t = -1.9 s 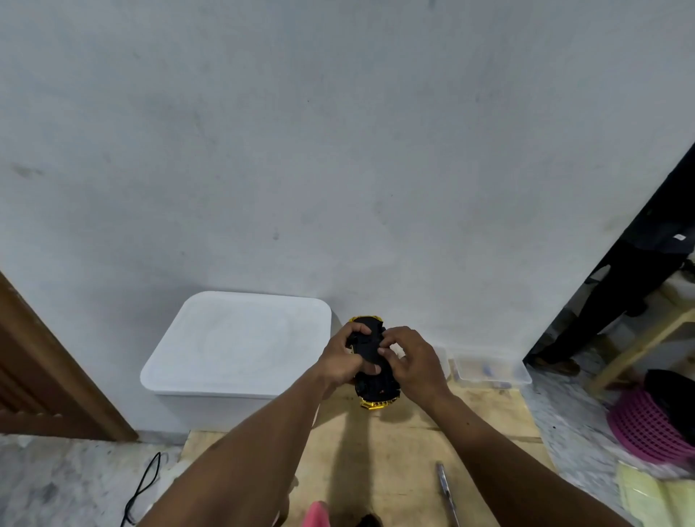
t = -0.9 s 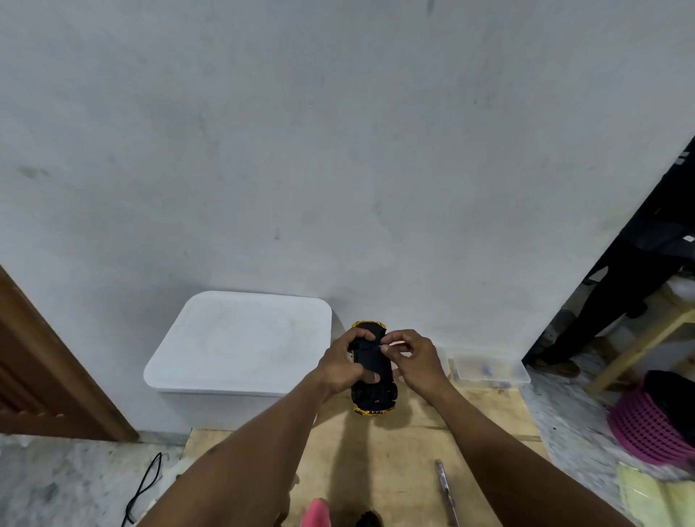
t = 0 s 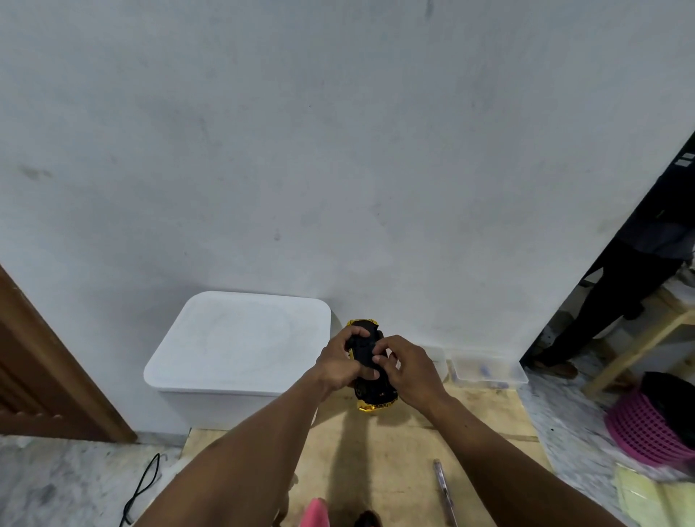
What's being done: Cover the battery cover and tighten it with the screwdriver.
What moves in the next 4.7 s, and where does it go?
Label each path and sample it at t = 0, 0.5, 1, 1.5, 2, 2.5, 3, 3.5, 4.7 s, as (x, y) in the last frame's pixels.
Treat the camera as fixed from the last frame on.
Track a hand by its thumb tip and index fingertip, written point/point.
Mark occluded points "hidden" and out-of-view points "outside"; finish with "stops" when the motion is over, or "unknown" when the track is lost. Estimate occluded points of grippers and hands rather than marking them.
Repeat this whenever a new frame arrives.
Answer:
yellow toy car: (370, 366) (373, 368) (373, 373) (373, 377) (373, 377) (372, 384) (375, 386) (378, 386) (372, 375)
black battery cover: (367, 356) (370, 359) (374, 360) (374, 369) (374, 369) (375, 375) (377, 378) (379, 378) (373, 370)
left hand: (378, 377)/(373, 336) (378, 378)/(372, 340) (360, 362)/(374, 345) (360, 364)/(376, 352) (358, 367)/(376, 350) (358, 366)/(377, 357) (367, 377)/(380, 357) (374, 379)/(384, 354) (375, 368)/(376, 348)

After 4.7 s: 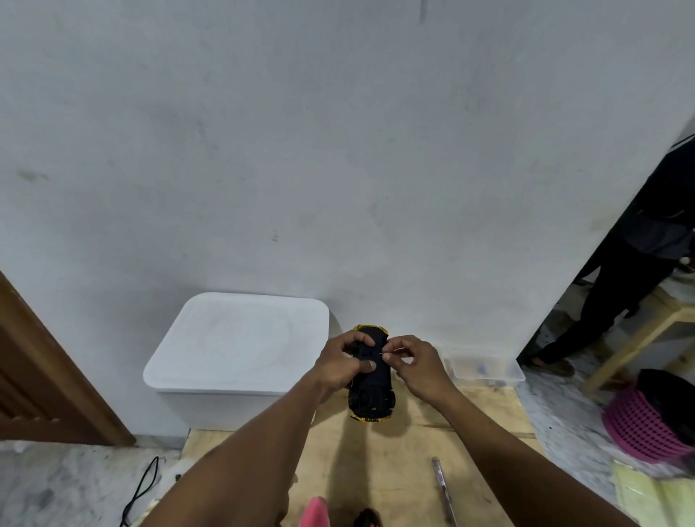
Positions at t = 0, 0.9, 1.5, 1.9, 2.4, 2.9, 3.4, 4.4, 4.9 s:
clear-handled screwdriver: (443, 488) (443, 488) (443, 488) (443, 488) (443, 488) (443, 488) (443, 488) (441, 471) (413, 305)
right hand: (385, 355)/(386, 352) (385, 355)/(385, 354) (383, 341)/(381, 341) (383, 345)/(378, 345) (381, 349)/(380, 350) (382, 350)/(377, 347) (381, 350)/(377, 347) (439, 478)/(442, 469) (414, 310)/(436, 276)

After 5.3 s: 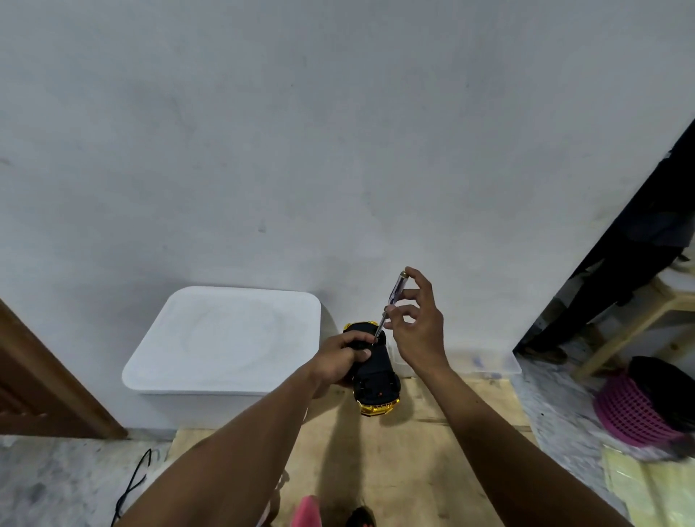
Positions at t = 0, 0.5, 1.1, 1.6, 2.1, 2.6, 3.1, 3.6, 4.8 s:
clear-handled screwdriver: (391, 303) (389, 303) (384, 306) (379, 307) (379, 313) (377, 316) (376, 313) (378, 310) (374, 318)
right hand: (395, 310)/(407, 270) (394, 311)/(404, 271) (391, 313)/(393, 272) (385, 314)/(385, 272) (380, 311)/(384, 281) (381, 310)/(379, 288) (376, 309)/(377, 285) (379, 307)/(379, 279) (379, 309)/(371, 280)

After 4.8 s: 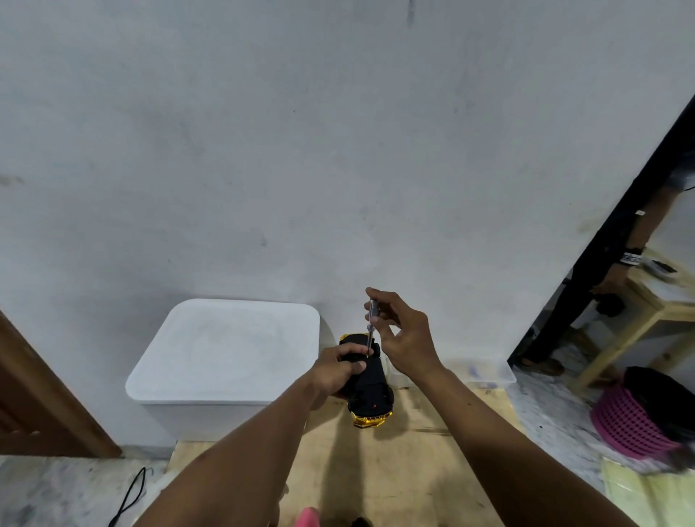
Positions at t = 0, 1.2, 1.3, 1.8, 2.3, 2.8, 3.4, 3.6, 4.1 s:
right hand: (376, 318)/(368, 290) (373, 312)/(366, 284) (370, 314)/(371, 286) (374, 316)/(376, 288) (372, 314)/(373, 290) (374, 316)/(377, 291) (376, 317)/(381, 287) stops

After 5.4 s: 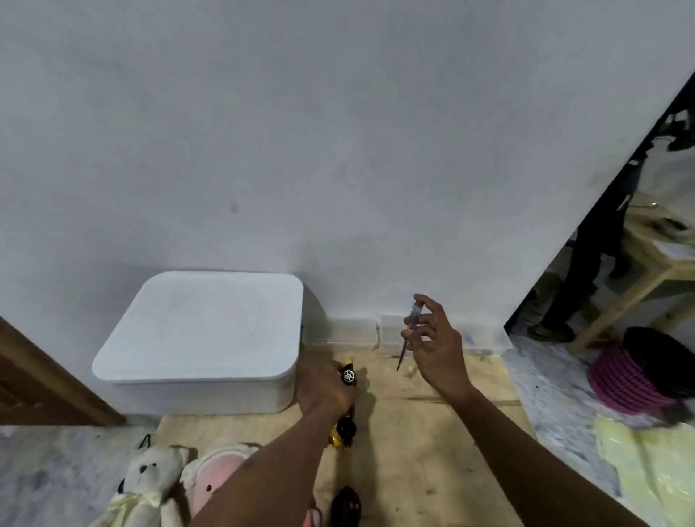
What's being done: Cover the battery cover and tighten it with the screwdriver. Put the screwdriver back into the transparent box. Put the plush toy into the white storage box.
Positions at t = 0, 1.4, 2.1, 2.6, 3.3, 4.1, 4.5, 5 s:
yellow toy car: (344, 403) (368, 425) stops
clear-handled screwdriver: (409, 332) (385, 330) (369, 340) (372, 338) (338, 330) hidden hidden hidden
transparent box lid: (340, 329) (357, 324) (347, 327) (348, 325) (346, 307) (347, 329) stops
left hand: (357, 388)/(343, 375) (322, 325)/(328, 317) (322, 332)/(323, 321) (320, 329)/(322, 321) (324, 310)/(330, 296) (324, 331)/(328, 324) (331, 331)/(336, 321) (220, 277)/(225, 280)
right hand: (408, 333)/(413, 298) (382, 341)/(377, 330) (373, 364)/(369, 346) (367, 349)/(362, 326) (349, 345)/(339, 333) (359, 346)/(352, 332) (360, 332)/(356, 325) (318, 314)/(315, 317)

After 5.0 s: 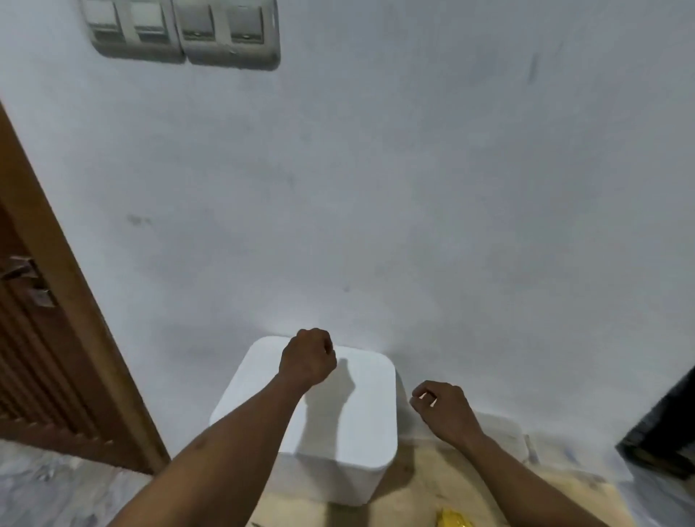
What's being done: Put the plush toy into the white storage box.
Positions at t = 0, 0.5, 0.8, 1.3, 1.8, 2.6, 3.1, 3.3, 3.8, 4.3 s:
white storage box lid: (315, 400) (310, 401) (309, 391) (378, 402) outside outside outside stops
white teddy bear: outside outside outside outside outside outside outside outside outside (277, 376)
pink plush in blue outfit: hidden hidden hidden outside outside outside outside outside outside (323, 384)
left hand: (327, 352)/(330, 354) (245, 382)/(237, 383) (243, 365)/(234, 372) (303, 357)/(291, 360) outside outside outside/(265, 518) outside outside/(204, 492) (284, 364)/(265, 335)
right hand: (416, 403)/(413, 406) (382, 395)/(390, 402) (380, 388)/(389, 401) (467, 391)/(476, 399) outside outside outside outside outside/(282, 516) (307, 382)/(339, 336)

